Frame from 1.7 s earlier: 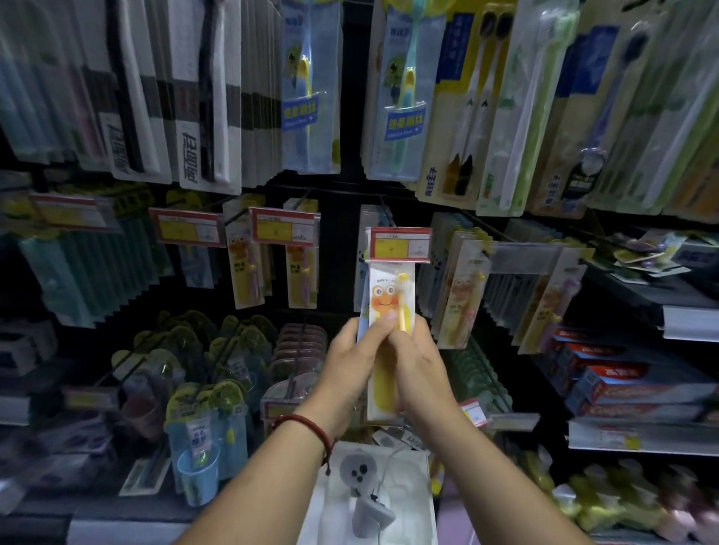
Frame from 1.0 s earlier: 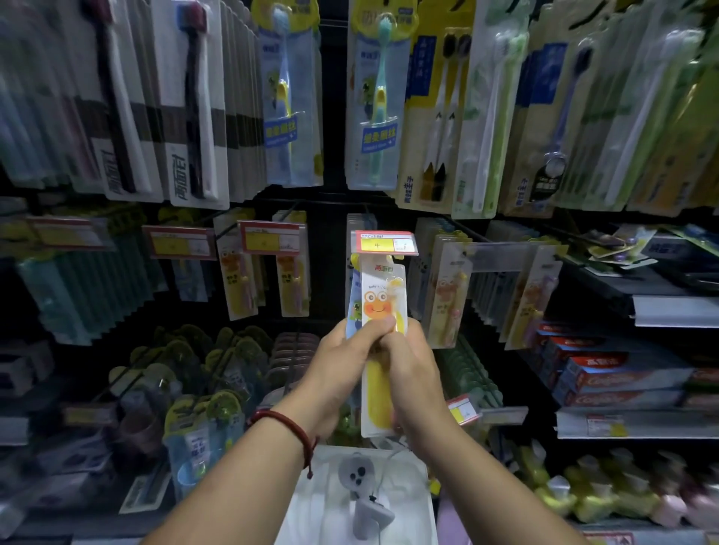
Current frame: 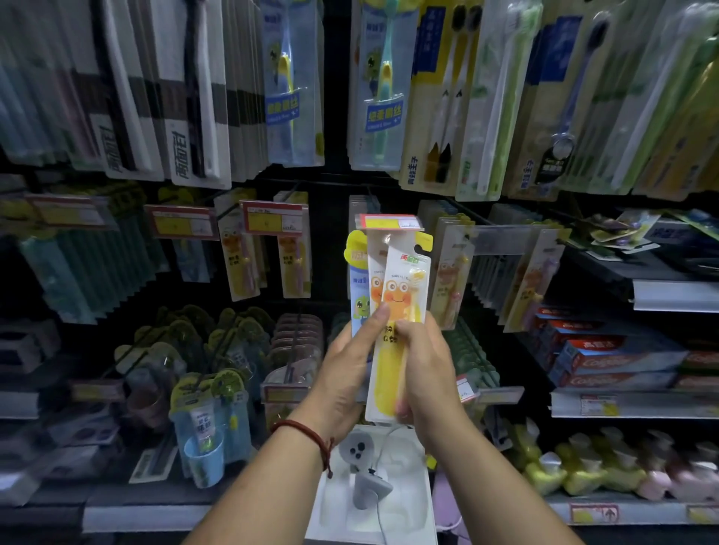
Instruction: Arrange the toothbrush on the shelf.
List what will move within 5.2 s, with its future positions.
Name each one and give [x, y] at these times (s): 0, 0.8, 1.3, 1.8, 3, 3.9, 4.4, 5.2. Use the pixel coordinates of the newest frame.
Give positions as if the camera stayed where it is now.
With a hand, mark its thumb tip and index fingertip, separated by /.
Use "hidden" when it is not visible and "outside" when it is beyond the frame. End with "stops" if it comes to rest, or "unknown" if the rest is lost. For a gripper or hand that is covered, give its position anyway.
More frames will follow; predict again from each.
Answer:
yellow cartoon pack with peach toothbrush: [397, 331] [310, 339] [263, 306] [254, 274] [255, 257] stops
yellow cartoon pack with purple toothbrush: [377, 303] [237, 343] [167, 314] [178, 294] [199, 304] [296, 265] [277, 249] [277, 249]
blue pack with blue-yellow toothbrush: [358, 303] [207, 343] [131, 314] [149, 291] [171, 295] [209, 297] [162, 298] [104, 303]
left hand: [388, 312]/[398, 310] [260, 340]/[266, 335] [182, 311]/[184, 310] [190, 299]/[198, 298] [214, 302]/[217, 304] [234, 298]/[232, 307] [157, 307]/[163, 300] [91, 316]/[95, 297]
right hand: [396, 317]/[382, 303] [294, 332]/[287, 334] [242, 293]/[245, 286] [233, 253]/[239, 243] [216, 322]/[217, 321] [303, 280]/[311, 284] [194, 312]/[185, 309] [136, 330]/[126, 325]

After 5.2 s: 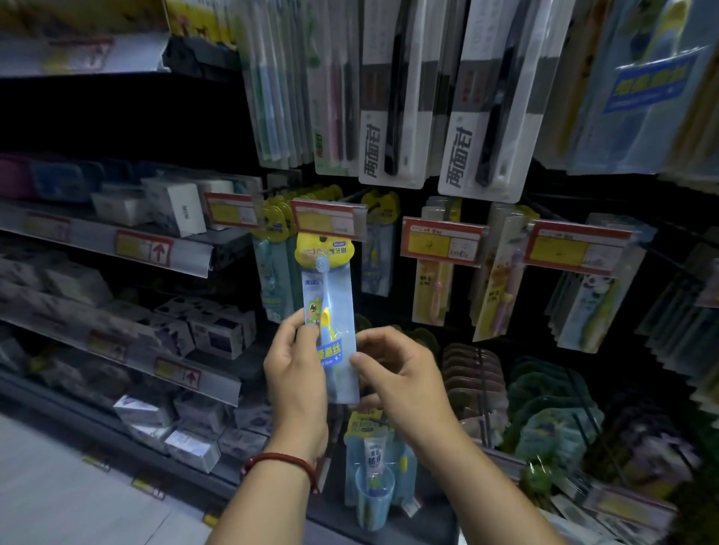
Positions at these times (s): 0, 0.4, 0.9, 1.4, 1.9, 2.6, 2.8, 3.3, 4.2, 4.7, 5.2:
blue pack with blue-yellow toothbrush: [329, 319] [330, 306] [324, 312] [334, 310] [330, 309] [340, 304] [347, 300] [364, 274] [375, 258] stops
left hand: [314, 330]/[323, 312] [315, 307]/[318, 285] [309, 316]/[317, 297] [318, 315]/[327, 298] [316, 311]/[324, 296] [322, 308]/[321, 298] [323, 310]/[324, 300] [365, 308]/[346, 272] [379, 321]/[364, 290] [588, 428]/[556, 342] outside/[664, 331]
right hand: [355, 356]/[350, 350] [352, 338]/[346, 330] [343, 346]/[338, 339] [350, 345]/[343, 339] [348, 341]/[340, 333] [357, 342]/[347, 333] [363, 338]/[354, 330] [380, 308]/[375, 306] [398, 327]/[402, 298] [645, 422]/[651, 360] outside

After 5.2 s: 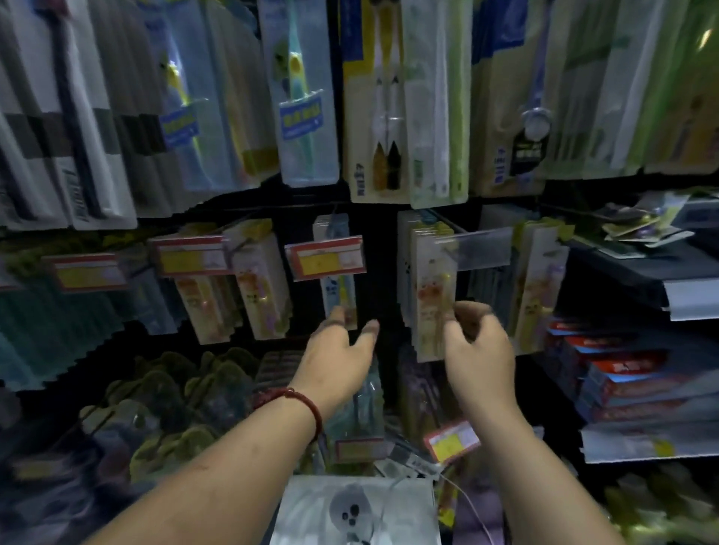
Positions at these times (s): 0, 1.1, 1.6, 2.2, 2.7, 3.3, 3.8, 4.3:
yellow cartoon pack with peach-pink toothbrush: [434, 294] [441, 313] [450, 326] [468, 349] [427, 381] [359, 377] [360, 365] [359, 389]
blue pack with blue-yellow toothbrush: hidden hidden hidden [417, 265] [417, 265] [417, 265] [423, 265] [455, 318]
left hand: [375, 316]/[347, 300] [414, 278]/[449, 292] [421, 281]/[466, 306] [427, 286]/[475, 307] [374, 307]/[418, 333] [391, 350]/[370, 354] [389, 344]/[376, 345] [396, 355]/[372, 354]
right hand: [452, 314]/[452, 306] [468, 299]/[445, 306] [477, 302]/[446, 318] [501, 312]/[452, 333] [460, 344]/[426, 360] [389, 365]/[378, 355] [402, 258]/[440, 258] [432, 286]/[471, 288]

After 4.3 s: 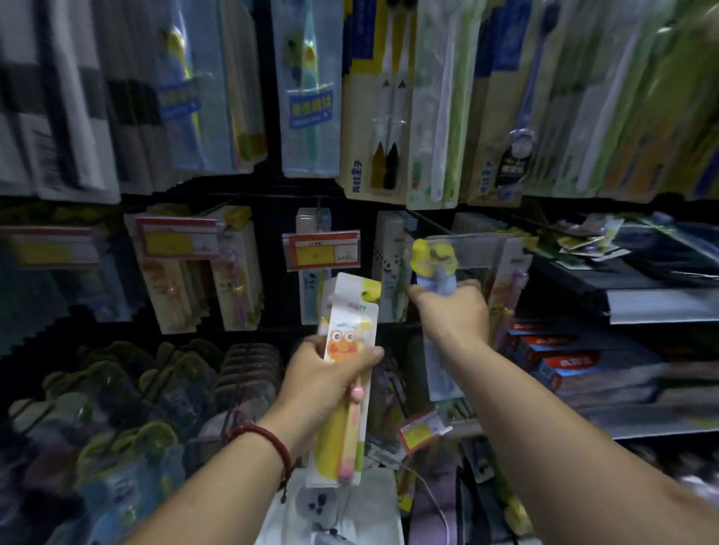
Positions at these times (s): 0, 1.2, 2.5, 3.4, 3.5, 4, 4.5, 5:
yellow cartoon pack with peach-pink toothbrush: [344, 380] [57, 462] outside outside outside outside outside outside
blue pack with blue-yellow toothbrush: [439, 315] [170, 422] outside outside outside [51, 303] [66, 281] [69, 270]
left hand: [381, 348]/[354, 347] [137, 392]/[131, 405] outside outside outside outside outside outside
right hand: [415, 284]/[447, 288] [211, 387]/[212, 375] outside outside outside [44, 268]/[80, 255] [73, 271]/[125, 258] outside

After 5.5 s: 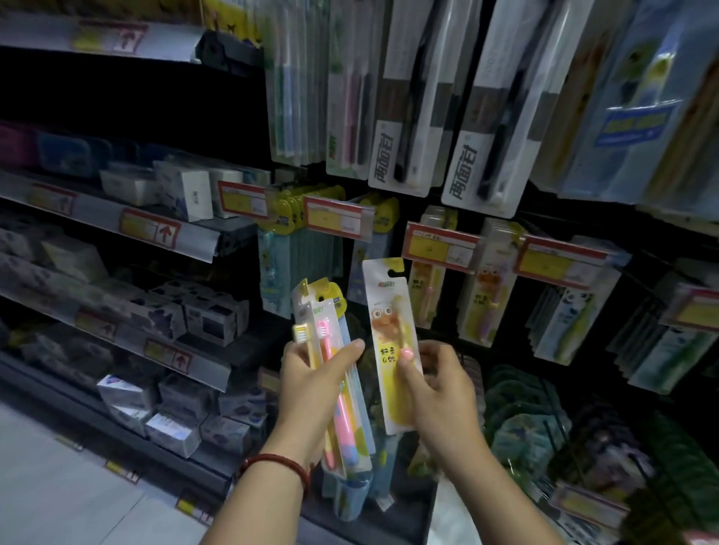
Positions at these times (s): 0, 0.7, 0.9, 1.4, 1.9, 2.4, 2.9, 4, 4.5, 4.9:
yellow cartoon pack with peach-pink toothbrush: [392, 345] [430, 292] [434, 280] [434, 280] [434, 280] [434, 280] [434, 280] [434, 280] [434, 280] hidden
yellow cartoon pack with yellow toothbrush: [313, 371] [328, 355] [327, 351] [389, 363] [421, 368] [429, 367] [486, 328] [492, 290] stops
yellow cartoon pack with pink-blue toothbrush: [340, 384] [352, 366] [352, 368] [369, 363] [385, 358] [402, 352] [383, 371] [382, 365] [409, 342] [420, 307]
blue pack with pink toothbrush: [356, 365] [367, 344] [367, 346] [418, 328] [403, 324] [408, 342] [412, 358] hidden [376, 356] [357, 346]
left hand: [361, 343]/[333, 339] [381, 335]/[350, 326] [376, 337]/[346, 325] [399, 365]/[379, 340] [452, 363]/[419, 335] [441, 365]/[411, 350] [387, 338]/[388, 342] [378, 350]/[379, 339] [375, 347]/[374, 336] [352, 350]/[353, 327]
right hand: [402, 350]/[408, 348] [439, 295]/[446, 301] [416, 312]/[439, 305] [385, 356]/[397, 360] [443, 348]/[428, 337] [437, 354]/[436, 348] [500, 305]/[500, 298] [434, 352]/[429, 345] [419, 360]/[421, 359] [424, 318]/[426, 316]

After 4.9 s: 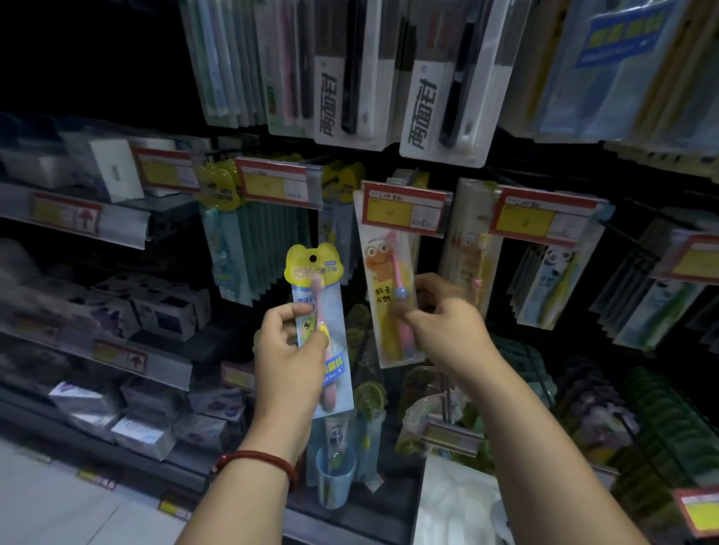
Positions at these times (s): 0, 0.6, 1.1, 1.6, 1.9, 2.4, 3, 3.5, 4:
yellow cartoon pack with pink-blue toothbrush: [392, 281] [398, 256] [398, 256] [398, 256] [398, 256] [398, 256] [398, 256] [398, 256] hidden
blue pack with pink toothbrush: [321, 330] [305, 321] [307, 281] [309, 268] [325, 247] [337, 240] [339, 240] [339, 240] hidden
left hand: [317, 335]/[316, 310] [305, 334]/[296, 306] [276, 326]/[272, 304] [288, 339]/[290, 310] [300, 324]/[295, 299] [299, 333]/[298, 308] [394, 367]/[379, 325] [670, 384]/[633, 335] outside
right hand: [396, 293]/[398, 291] [342, 330]/[349, 320] [309, 315]/[312, 303] [308, 296]/[313, 290] [324, 270]/[332, 268] [341, 257]/[348, 261] [440, 353]/[448, 308] outside outside

